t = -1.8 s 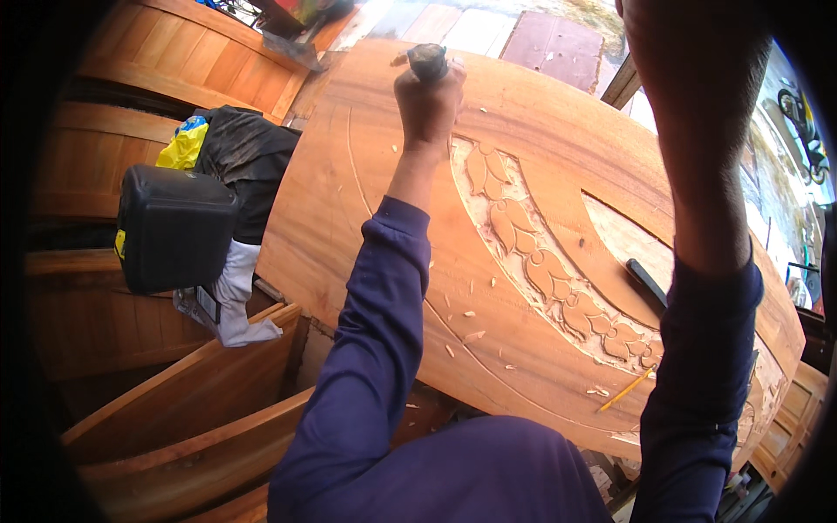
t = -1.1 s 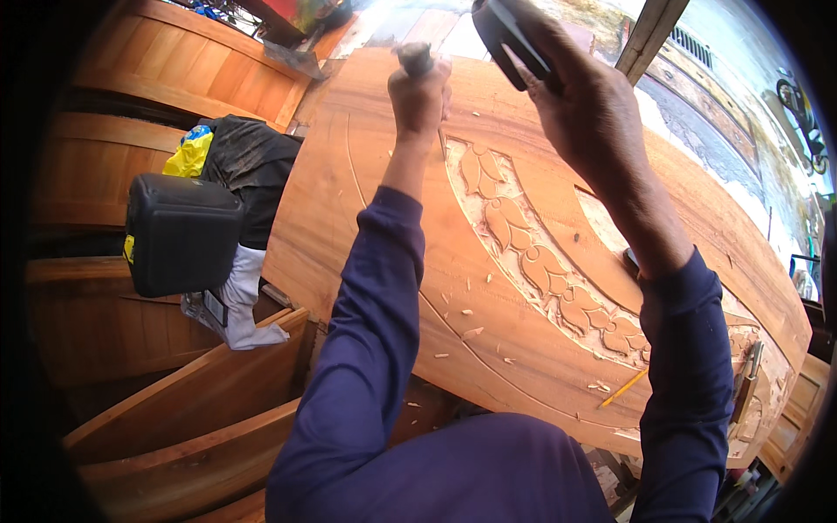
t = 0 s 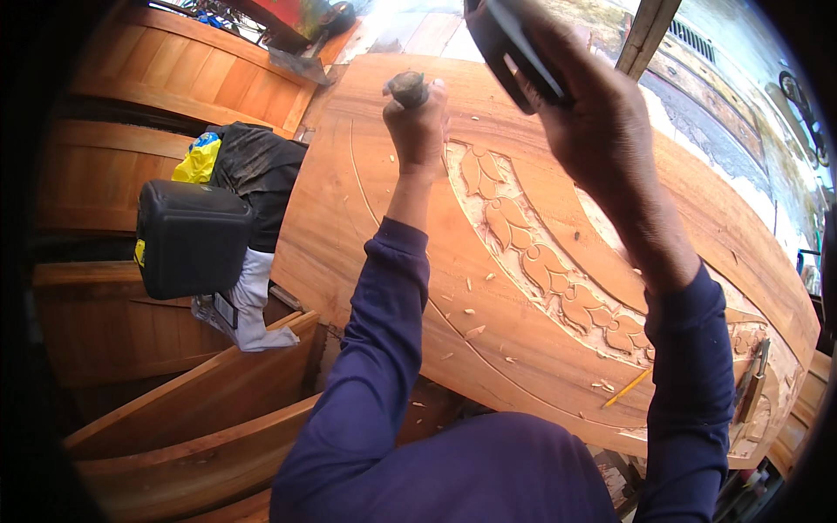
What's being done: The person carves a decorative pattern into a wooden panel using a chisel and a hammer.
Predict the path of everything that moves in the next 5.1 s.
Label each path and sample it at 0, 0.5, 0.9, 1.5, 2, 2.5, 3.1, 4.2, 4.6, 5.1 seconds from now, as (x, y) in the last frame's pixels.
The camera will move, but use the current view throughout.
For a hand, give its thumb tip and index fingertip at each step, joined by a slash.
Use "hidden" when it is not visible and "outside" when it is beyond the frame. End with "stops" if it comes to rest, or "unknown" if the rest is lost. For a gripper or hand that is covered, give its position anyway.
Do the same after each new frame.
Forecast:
wood chisel with worn handle: (411, 95) (418, 120) (412, 90) (412, 127) (410, 112) (412, 107) (411, 127) (428, 120) (438, 131) (421, 116)
claw hammer: (517, 52) (423, 87) (494, 84) (423, 99) (547, 65) (492, 84) (436, 109) (454, 110) (656, 351) (652, 387)
left hand: (441, 81)/(437, 98) (446, 103)/(443, 107) (439, 77)/(437, 95) (445, 108)/(435, 103) (443, 92)/(432, 115) (443, 92)/(436, 108) (454, 112)/(448, 122) (462, 109)/(457, 116) (463, 114)/(457, 130) (447, 99)/(438, 121)
right hand: (534, 69)/outside (479, 87)/(414, 55) (520, 106)/(488, 47) (480, 105)/(417, 69) (565, 91)/(548, 18) unknown

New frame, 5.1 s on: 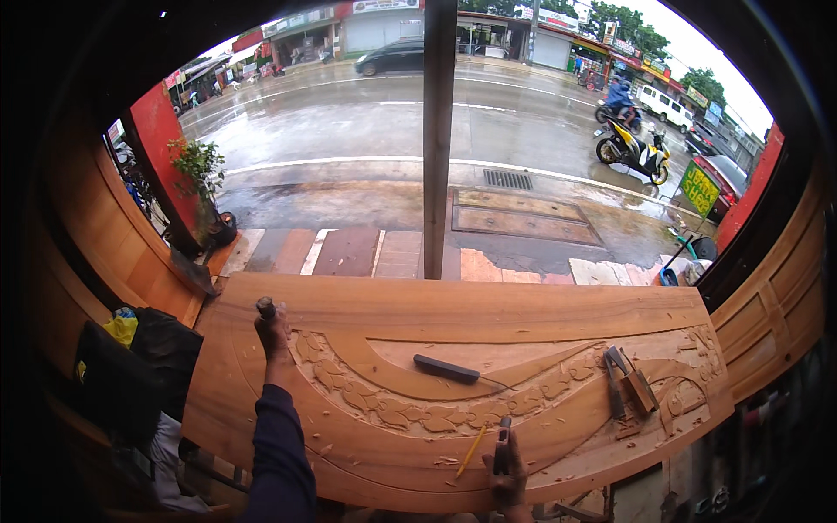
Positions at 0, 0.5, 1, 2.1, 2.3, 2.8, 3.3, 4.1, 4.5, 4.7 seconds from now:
wood chisel with worn handle: (268, 315) (279, 321) (278, 312) (281, 320) (283, 313) (285, 319) stops
claw hammer: (504, 448) (526, 444) (518, 437) (489, 420) (484, 415) (439, 364) (285, 296) (359, 214) (295, 310) (327, 292)
left hand: (281, 303)/(278, 318) (289, 310)/(289, 318) (291, 303)/(292, 314) (285, 309)/(280, 321) (300, 297)/(293, 310) (303, 305)/(296, 318) (302, 316)/(300, 320) (304, 313)/(296, 324) (296, 312)/(296, 317) (299, 306)/(294, 316)
right hand: (487, 460)/(512, 431) (504, 453)/(520, 431) (499, 448)/(518, 417) (469, 431)/(488, 396) (461, 428)/(479, 399) (417, 378)/(435, 337) (301, 306)/(271, 282) (336, 231)/(340, 224) (312, 321)/(281, 294) (329, 310)/(314, 274)

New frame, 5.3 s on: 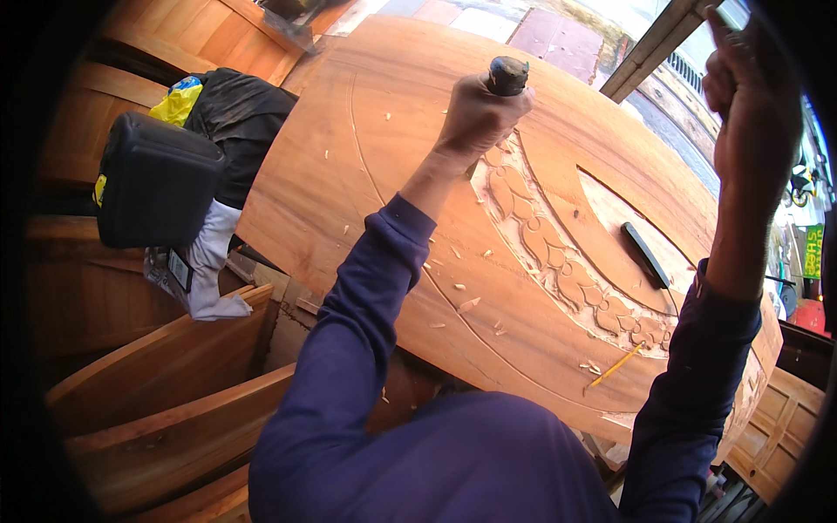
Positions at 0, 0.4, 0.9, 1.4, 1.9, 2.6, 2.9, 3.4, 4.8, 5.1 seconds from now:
wood chisel with worn handle: (498, 98) (497, 103) (493, 105) (498, 112) (492, 110) (501, 120) (485, 117) (511, 129) (521, 132) (533, 136)
claw hammer: hidden (565, 69) (626, 89) (536, 95) (638, 110) (583, 76) (629, 120) hidden (764, 116) (730, 132)
left hand: (532, 97)/(519, 111) (530, 105)/(523, 114) (533, 98)/(516, 108) (531, 115)/(525, 122) (532, 101)/(516, 109) (533, 121)/(529, 123) (527, 106)/(507, 113) (542, 130)/(528, 140) (557, 127)/(538, 148) (562, 140)/(548, 158)

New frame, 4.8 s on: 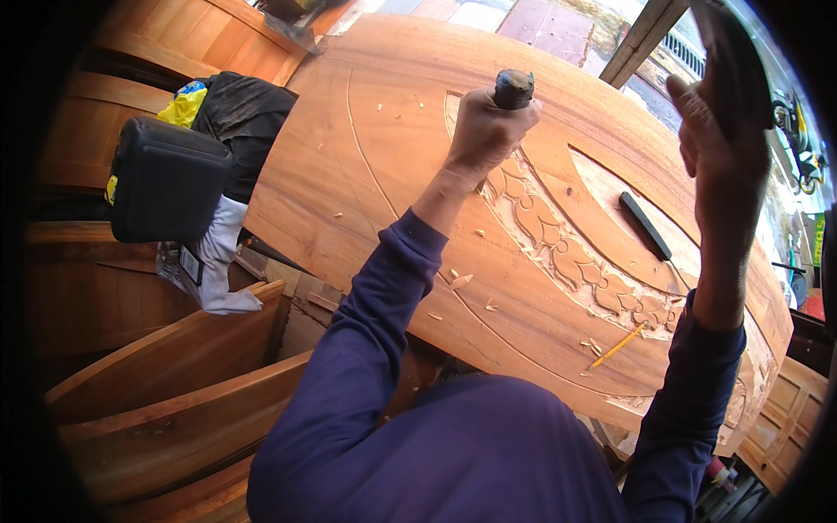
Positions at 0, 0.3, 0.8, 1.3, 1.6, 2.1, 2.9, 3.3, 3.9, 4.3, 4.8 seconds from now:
wood chisel with worn handle: (505, 110) (516, 114) (484, 104) (521, 117) (515, 136) (498, 134) (476, 135) (499, 140) (600, 322) (585, 324) (127, 217)
claw hammer: (739, 65) (704, 84) (636, 122) hidden (541, 128) (679, 277) (655, 387) stops
yellow pencil: (617, 345) (617, 345) (617, 345) (617, 345) (617, 345) (617, 345) (644, 332) (631, 336) hidden hidden hidden
left hand: (540, 104)/(522, 124) (545, 116)/(533, 134) (519, 90)/(506, 109) (559, 117)/(538, 131) (554, 132)/(542, 141) (536, 135)/(516, 140) (506, 126)/(495, 129) (540, 142)/(515, 150) (617, 336)/(613, 326) (618, 325)/(620, 310) (134, 202)/(126, 195)

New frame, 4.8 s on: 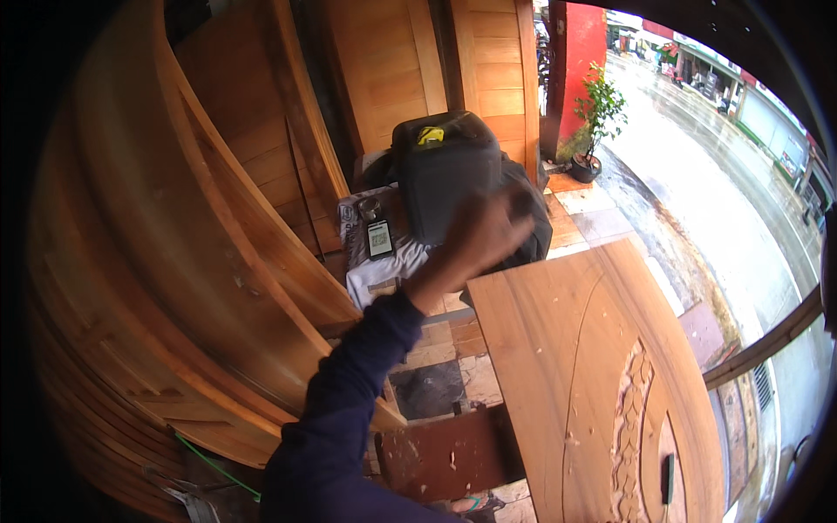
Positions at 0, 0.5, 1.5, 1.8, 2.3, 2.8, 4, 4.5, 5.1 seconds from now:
wood chisel with worn handle: (510, 209) (432, 84) (548, 348) (542, 471) (600, 466) (667, 431) (673, 393) (668, 390) (661, 375)
claw hammer: outside outside outside outside outside outside outside (668, 518) (704, 422)
left hand: (531, 216)/(527, 203) (446, 84)/(448, 80) (560, 358)/(571, 334) (557, 480)/(573, 454) (621, 477)/(618, 452) (690, 422)/(683, 422) (693, 385)/(684, 398) (685, 401)/(679, 399) (682, 376)/(669, 381)
right hand: (604, 503)/(625, 501) (595, 472)/(616, 469) outside/(611, 520) outside outside outside outside unknown

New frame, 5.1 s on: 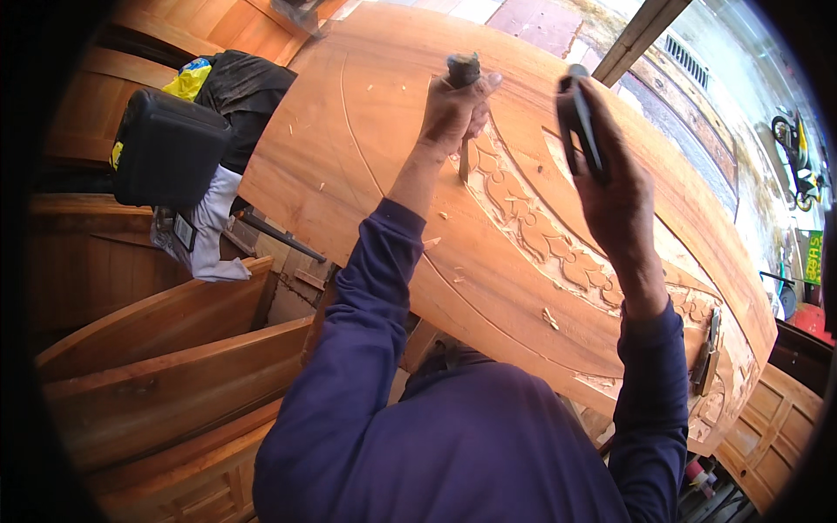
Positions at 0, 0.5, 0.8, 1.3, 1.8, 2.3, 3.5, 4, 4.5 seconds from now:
wood chisel with worn handle: (463, 102) (486, 127) (484, 131) (484, 125) (492, 137) (473, 122) (494, 139) (503, 143) (505, 153)
claw hammer: (581, 126) (796, 135) (543, 94) (686, 139) (591, 140) (648, 156) (633, 147) (790, 111) (654, 101)
left hand: (499, 83)/(485, 101) (527, 123)/(507, 133) (519, 135)/(512, 135) (524, 118)/(507, 120) (529, 136)/(514, 137) (512, 109)/(493, 115) (529, 128)/(510, 134) (542, 140)/(523, 145) (542, 162)/(525, 166)
right hand: (579, 155)/(587, 88) (759, 104)/(771, 77) (556, 137)/(546, 71) (638, 162)/(686, 104) (597, 121)/(582, 82) (592, 173)/(638, 114) (606, 171)/(636, 113) (747, 106)/(761, 71) (586, 142)/(604, 74)

